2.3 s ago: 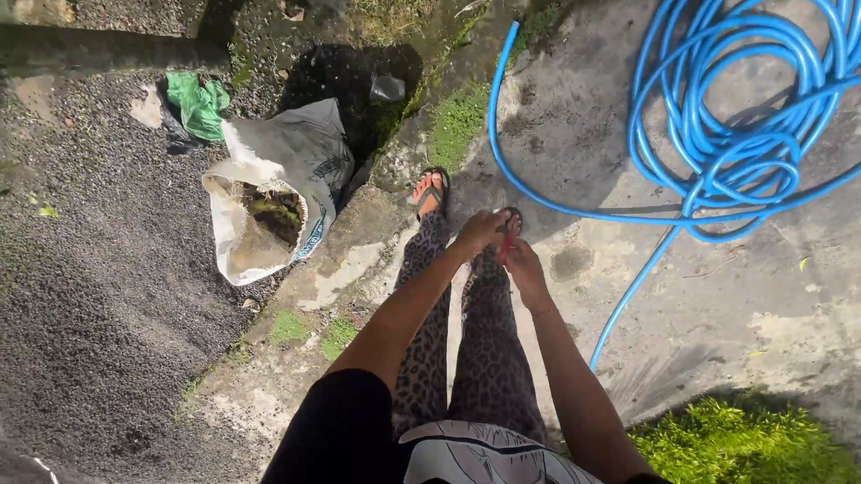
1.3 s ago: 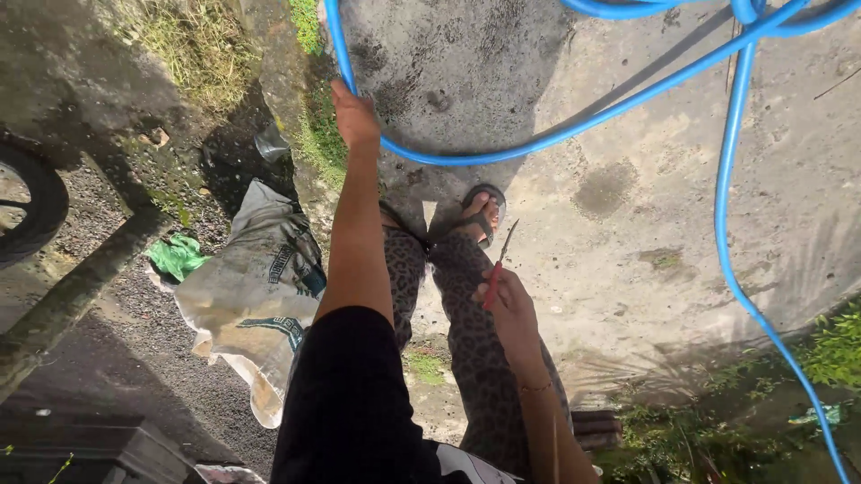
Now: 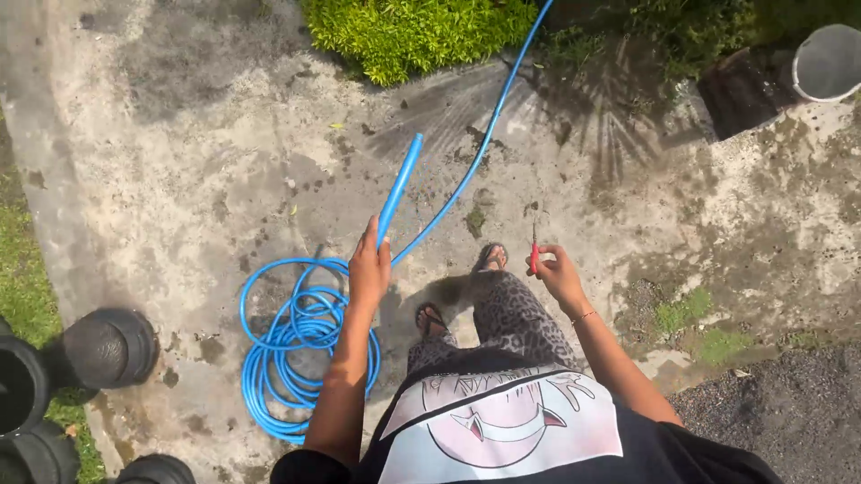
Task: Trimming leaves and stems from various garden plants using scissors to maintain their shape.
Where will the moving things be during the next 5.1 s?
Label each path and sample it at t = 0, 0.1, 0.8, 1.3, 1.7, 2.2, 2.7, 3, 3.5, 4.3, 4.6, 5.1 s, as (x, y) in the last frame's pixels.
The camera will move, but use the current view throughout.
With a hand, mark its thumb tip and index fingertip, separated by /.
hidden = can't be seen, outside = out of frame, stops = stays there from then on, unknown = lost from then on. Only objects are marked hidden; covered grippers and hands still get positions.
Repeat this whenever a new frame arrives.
red-handled scissors: (534, 253) (546, 228) outside outside outside outside outside outside outside outside outside outside
blue garden hose: (387, 215) (410, 170) outside outside outside outside outside outside outside outside outside outside
left hand: (387, 242)/(379, 216) (407, 200)/(398, 170) outside outside outside outside outside outside outside outside outside outside
right hand: (529, 260)/(538, 251) (544, 232)/(547, 223) outside outside outside outside outside outside outside outside outside outside

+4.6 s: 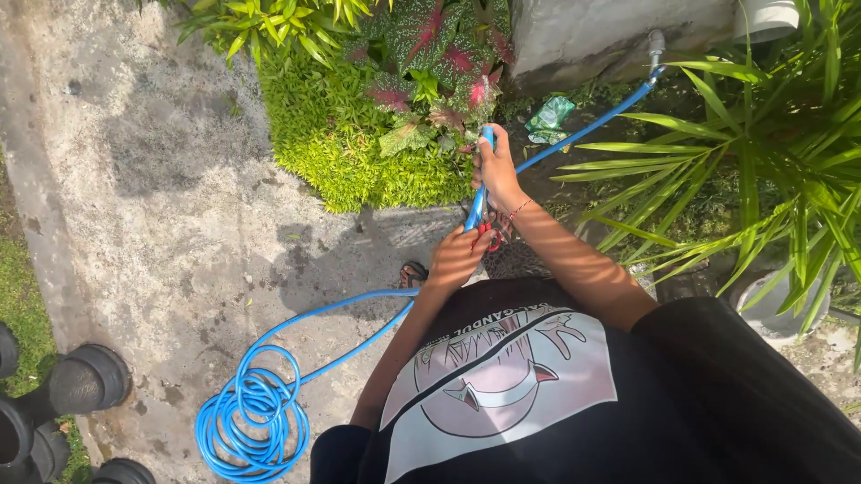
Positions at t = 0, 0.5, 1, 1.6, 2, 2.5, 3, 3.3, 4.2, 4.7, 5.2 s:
red-handled scissors: (490, 234) (442, 209) (474, 189) (475, 189) (472, 217) (423, 259) (376, 299) (371, 320) (376, 363) (321, 366) (163, 338)
blue garden hose: (478, 206) (433, 171) (471, 149) (469, 154) (457, 192) (400, 242) (362, 282) (371, 292) (435, 370) (412, 374) (364, 374)
water tap handle: (655, 71) (647, 84) (661, 90) (658, 76) (658, 76) (658, 76) (658, 76) (658, 76) hidden hidden hidden
left hand: (495, 234)/(483, 247) (448, 210)/(444, 230) (481, 192)/(473, 212) (481, 189)/(467, 211) (480, 222)/(464, 236) (426, 266)/(419, 273) (381, 310)/(371, 321) (375, 329)/(364, 337) (378, 369)/(388, 370) (321, 369)/(331, 375) (160, 342)/(178, 344)
right hand: (480, 141)/(480, 129) (633, 82)/(638, 103) (666, 95)/(664, 101) (482, 108)/(489, 93) (452, 118)/(458, 106) (378, 173)/(379, 156) (355, 213)/(363, 194) (384, 228)/(390, 218) (417, 317)/(423, 303) (405, 323)/(412, 313) (364, 319)/(374, 313)

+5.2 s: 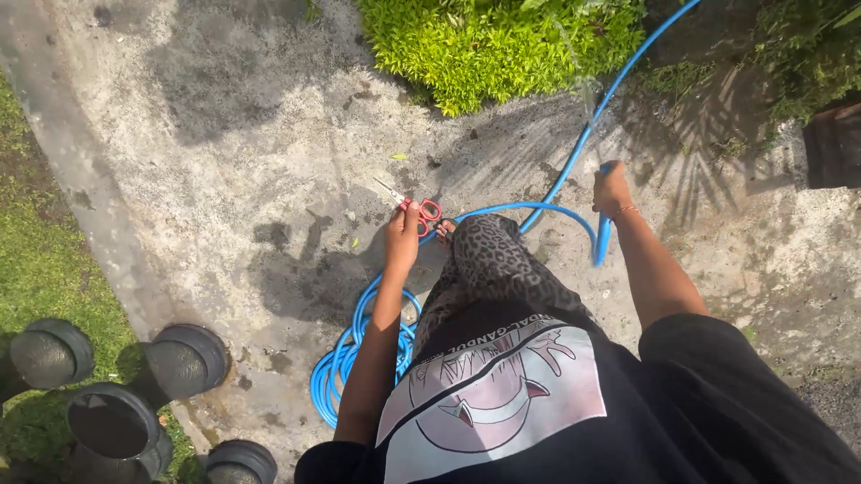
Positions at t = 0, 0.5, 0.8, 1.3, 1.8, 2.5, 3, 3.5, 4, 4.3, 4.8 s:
red-handled scissors: (413, 208) (366, 143) (359, 57) outside outside outside outside outside outside outside outside
blue garden hose: (603, 239) (569, 237) (561, 217) (490, 116) (393, 105) outside (269, 77) (234, 99) (219, 83) outside outside
left hand: (417, 209)/(424, 217) (373, 140)/(381, 152) (364, 52)/(370, 75) outside outside outside outside outside outside outside outside
right hand: (597, 174)/(604, 168) (592, 164)/(597, 165) (569, 151)/(575, 146) (498, 43)/(507, 43) (409, 28)/(422, 31) outside (294, 39)/(295, 50) (270, 86)/(274, 94) (284, 64)/(280, 65) outside outside

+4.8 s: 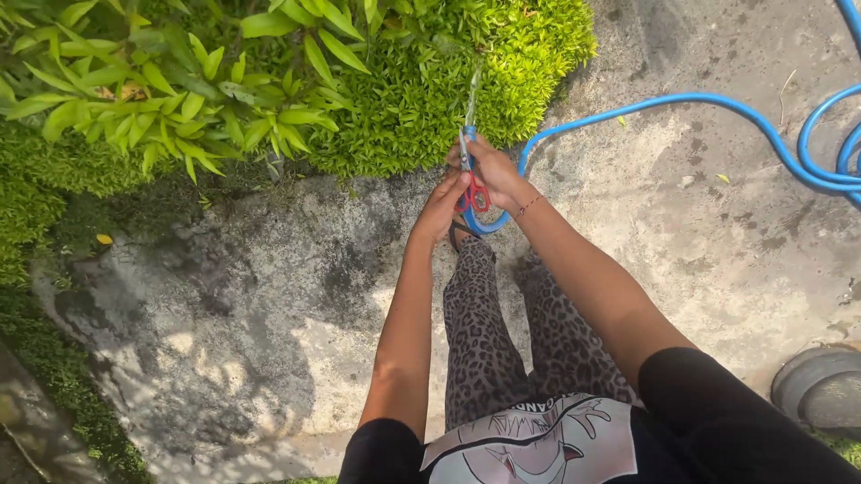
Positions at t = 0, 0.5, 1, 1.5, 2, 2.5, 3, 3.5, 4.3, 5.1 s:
red-handled scissors: (471, 181) (464, 108) (504, 95) (553, 99) (557, 109) (564, 77) (564, 66) (563, 97) (545, 132) (549, 137)
blue garden hose: (471, 219) (473, 180) (439, 181) (431, 181) (444, 192) (449, 189) (448, 188) (443, 189) (442, 195) (441, 197)
left hand: (469, 168)/(481, 170) (469, 119)/(466, 115) (445, 120)/(444, 100) (437, 120)/(437, 99) (452, 134)/(452, 118) (455, 138)/(453, 123) (451, 136)/(450, 122) (448, 138)/(447, 123) (448, 151)/(448, 136) (446, 155)/(444, 142)
right hand: (460, 135)/(451, 139) (470, 120)/(465, 119) (498, 104)/(502, 101) (557, 96)/(546, 97) (554, 106)/(552, 109) (558, 75)/(561, 86) (562, 62)/(568, 76) (559, 94)/(558, 97) (544, 138)/(541, 140) (547, 143)/(546, 146)

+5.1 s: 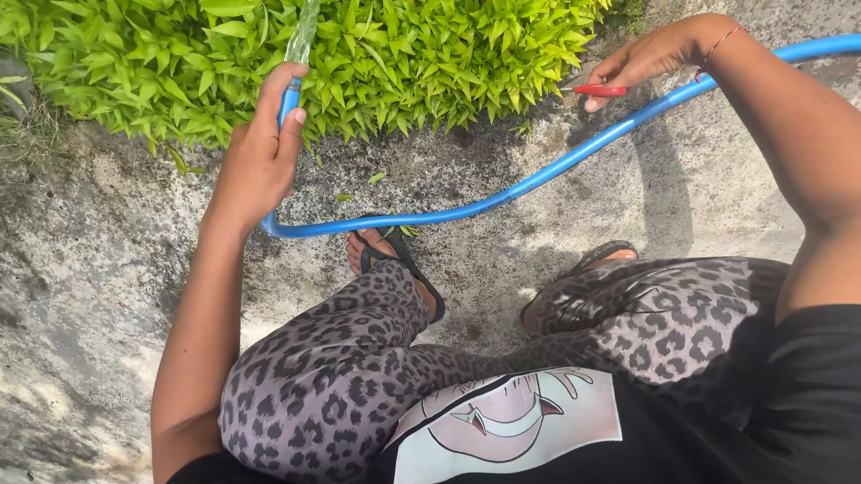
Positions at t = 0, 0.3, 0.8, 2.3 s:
red-handled scissors: (593, 90) (540, 129) (506, 123) (478, 132)
blue garden hose: (282, 230) (278, 235) (272, 245) (250, 261)
left hand: (301, 111)/(300, 68) (292, 114)/(290, 69) (278, 124)/(276, 79) (202, 148)/(171, 107)
right hand: (587, 105)/(580, 110) (543, 133)/(565, 138) (511, 121)/(509, 132) (473, 148)/(497, 135)

